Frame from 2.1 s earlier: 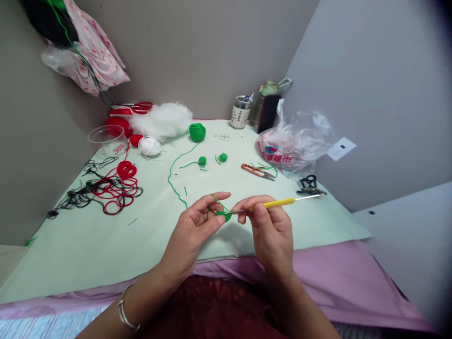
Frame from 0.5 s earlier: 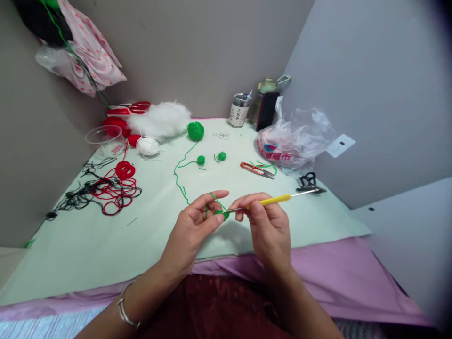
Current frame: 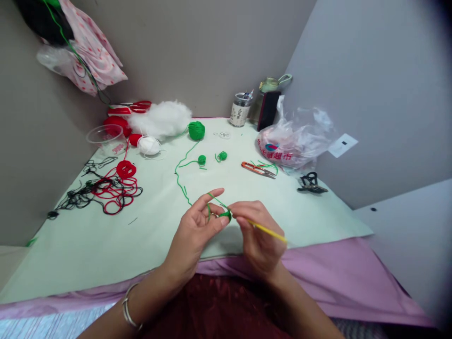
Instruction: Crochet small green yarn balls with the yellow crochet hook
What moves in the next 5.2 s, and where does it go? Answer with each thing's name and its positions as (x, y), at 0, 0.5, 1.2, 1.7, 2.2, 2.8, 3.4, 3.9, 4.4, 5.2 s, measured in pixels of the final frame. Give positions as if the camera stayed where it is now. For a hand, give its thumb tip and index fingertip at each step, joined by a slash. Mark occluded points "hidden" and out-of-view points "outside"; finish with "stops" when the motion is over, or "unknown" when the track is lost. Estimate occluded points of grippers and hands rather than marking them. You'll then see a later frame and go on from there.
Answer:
yellow crochet hook: (268, 231) (279, 210) (273, 220) (268, 215) (277, 212) (271, 212) (268, 211) (276, 210) (283, 228) (267, 216)
left hand: (231, 214)/(223, 190) (229, 215)/(223, 192) (232, 214)/(229, 193) (229, 211)/(228, 195) (224, 216)/(225, 199) (228, 211)/(227, 191) (231, 212)/(229, 193) (224, 216)/(226, 199) (227, 211)/(229, 196) (231, 213)/(230, 197)
right hand: (238, 216)/(227, 213) (251, 209)/(238, 212) (240, 214)/(229, 213) (244, 208)/(235, 210) (247, 209)/(235, 212) (245, 206)/(235, 209) (246, 205)/(235, 209) (249, 208)/(236, 211) (247, 217)/(236, 214) (244, 210)/(234, 211)

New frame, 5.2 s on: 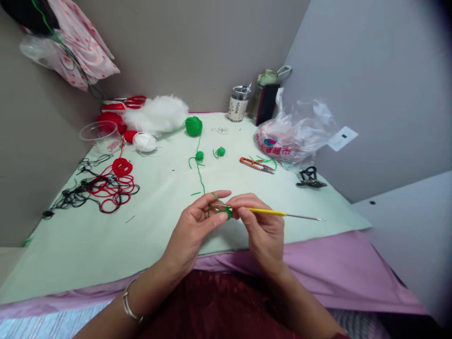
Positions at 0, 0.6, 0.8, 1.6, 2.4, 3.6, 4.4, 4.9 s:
yellow crochet hook: (267, 211) (275, 209) (262, 242) (271, 215) (270, 196) (252, 248) (274, 203) (282, 215)
small green crochet piece: (227, 213) (219, 214) (217, 211) (227, 211) (226, 214) hidden (222, 214) (219, 208)
left hand: (230, 209)/(229, 192) (219, 216)/(226, 199) (218, 214)/(222, 200) (232, 210)/(229, 189) (228, 212)/(230, 197) (228, 206)/(229, 193) (223, 215)/(227, 197) (224, 207)/(224, 191)
right hand: (243, 205)/(232, 207) (244, 209)/(233, 212) (235, 223)/(225, 221) (241, 208)/(231, 208) (250, 197)/(239, 202) (235, 218)/(222, 212) (248, 204)/(236, 208) (249, 210)/(237, 208)

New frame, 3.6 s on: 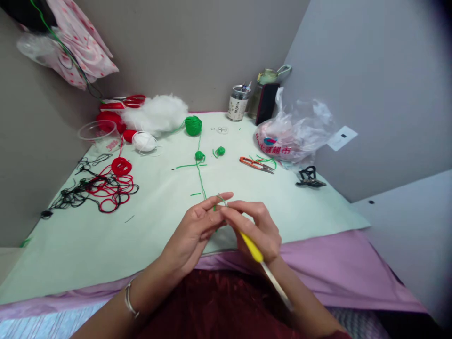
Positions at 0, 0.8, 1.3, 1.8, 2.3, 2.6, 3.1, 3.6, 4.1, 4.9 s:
yellow crochet hook: (252, 248) (275, 203) (282, 215) (278, 224) (272, 198) (269, 228) (267, 212) (268, 209) (274, 204) (267, 225)
left hand: (228, 206)/(230, 193) (223, 215)/(227, 197) (224, 207)/(225, 191) (226, 206)/(228, 195) (225, 211)/(225, 196) (225, 212)/(223, 197) (230, 210)/(227, 191) (227, 206)/(227, 191) (224, 210)/(226, 196) (231, 208)/(227, 190)
right hand: (235, 218)/(222, 212) (249, 204)/(237, 207) (249, 209)/(238, 208) (242, 213)/(233, 208) (251, 199)/(238, 204) (238, 218)/(225, 215) (241, 208)/(230, 208) (246, 204)/(235, 205) (250, 203)/(236, 206) (234, 213)/(224, 207)

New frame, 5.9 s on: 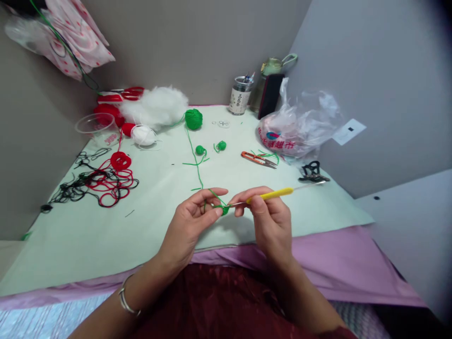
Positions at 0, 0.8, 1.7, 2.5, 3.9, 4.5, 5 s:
yellow crochet hook: (274, 194) (275, 202) (270, 193) (246, 250) (269, 202) (244, 244) (261, 218)
left hand: (225, 208)/(226, 193) (227, 203)/(225, 186) (228, 206)/(228, 191) (228, 204)/(227, 187) (234, 211)/(230, 188) (228, 203)/(226, 185) (232, 204)/(228, 184)
right hand: (251, 195)/(239, 201) (248, 200)/(238, 201) (250, 194)/(237, 197) (230, 218)/(219, 211) (246, 200)/(236, 202) (231, 213)/(220, 208) (233, 207)/(225, 200)

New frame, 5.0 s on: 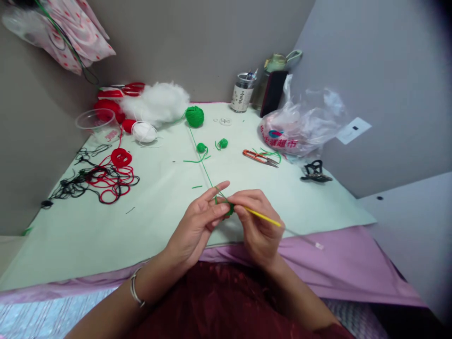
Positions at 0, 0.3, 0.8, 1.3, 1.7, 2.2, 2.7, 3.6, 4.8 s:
yellow crochet hook: (264, 218) (254, 241) (283, 210) (275, 189) (280, 192) (274, 225) (283, 228) (275, 202) (278, 208)
small green crochet piece: (230, 208) (227, 205) (222, 201) (228, 205) (224, 206) (221, 207) (225, 206) stops
left hand: (235, 203)/(230, 182) (233, 200)/(228, 181) (229, 198)/(231, 183) (230, 204)/(232, 186) (227, 205)/(230, 188) (224, 210)/(231, 193) (229, 201)/(232, 186) (233, 204)/(232, 187) (235, 204)/(230, 183)
right hand: (235, 205)/(227, 199) (236, 209)/(227, 201) (248, 200)/(239, 196) (257, 189)/(245, 194) (259, 192)/(245, 197) (245, 215)/(232, 212) (249, 212)/(237, 207) (246, 197)/(236, 198) (242, 204)/(232, 200)

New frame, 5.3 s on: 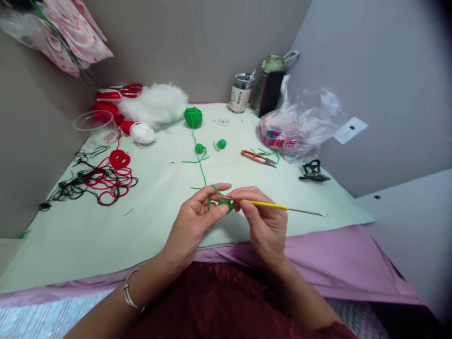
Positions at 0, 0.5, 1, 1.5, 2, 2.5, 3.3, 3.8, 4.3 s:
yellow crochet hook: (269, 205) (279, 208) (277, 201) (284, 203) (277, 196) (284, 211) (274, 201) (269, 224) (273, 202)
small green crochet piece: (227, 205) (218, 203) (225, 206) (219, 200) (220, 205) (220, 202) (225, 205) (218, 202) (221, 203)
right hand: (245, 198)/(234, 198) (248, 203)/(235, 201) (250, 198)/(239, 198) (250, 201)/(240, 198) (253, 197)/(239, 200) (249, 205)/(237, 202) (246, 196)/(235, 197) (237, 212)/(224, 206) (247, 197)/(236, 199)

